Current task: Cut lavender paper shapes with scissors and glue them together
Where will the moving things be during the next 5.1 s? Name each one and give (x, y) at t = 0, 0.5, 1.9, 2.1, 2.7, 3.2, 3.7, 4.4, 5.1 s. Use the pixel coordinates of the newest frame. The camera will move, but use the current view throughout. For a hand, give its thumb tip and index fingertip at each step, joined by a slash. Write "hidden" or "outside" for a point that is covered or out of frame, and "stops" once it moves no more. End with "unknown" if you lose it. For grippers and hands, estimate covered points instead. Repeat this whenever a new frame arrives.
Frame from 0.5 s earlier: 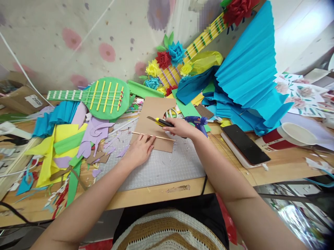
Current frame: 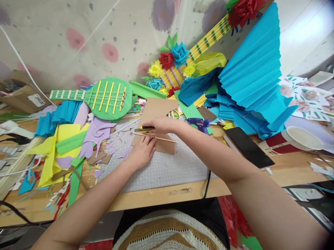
yellow and black utility knife: (146, 128) (145, 131) (154, 135) (158, 136) (171, 138) (182, 142) (192, 144) (147, 133) (155, 134)
thin wooden stick: (155, 138) (156, 138) (157, 147) (157, 147) (157, 146) (157, 146) (157, 146) (154, 147) (154, 147)
left hand: (155, 147)/(156, 138) (155, 148)/(157, 138) (154, 147)/(153, 143) (155, 147)/(153, 143) (155, 146)/(153, 143) (155, 146)/(153, 143) (155, 147)/(154, 143) (148, 147)/(151, 144) (149, 147)/(151, 145)
right hand: (151, 132)/(142, 127) (150, 134)/(143, 130) (162, 135)/(153, 131) (166, 137)/(157, 132) (179, 141)/(169, 134) (193, 145)/(181, 137) (202, 146)/(190, 138) (151, 137)/(146, 130) (160, 135)/(152, 130)

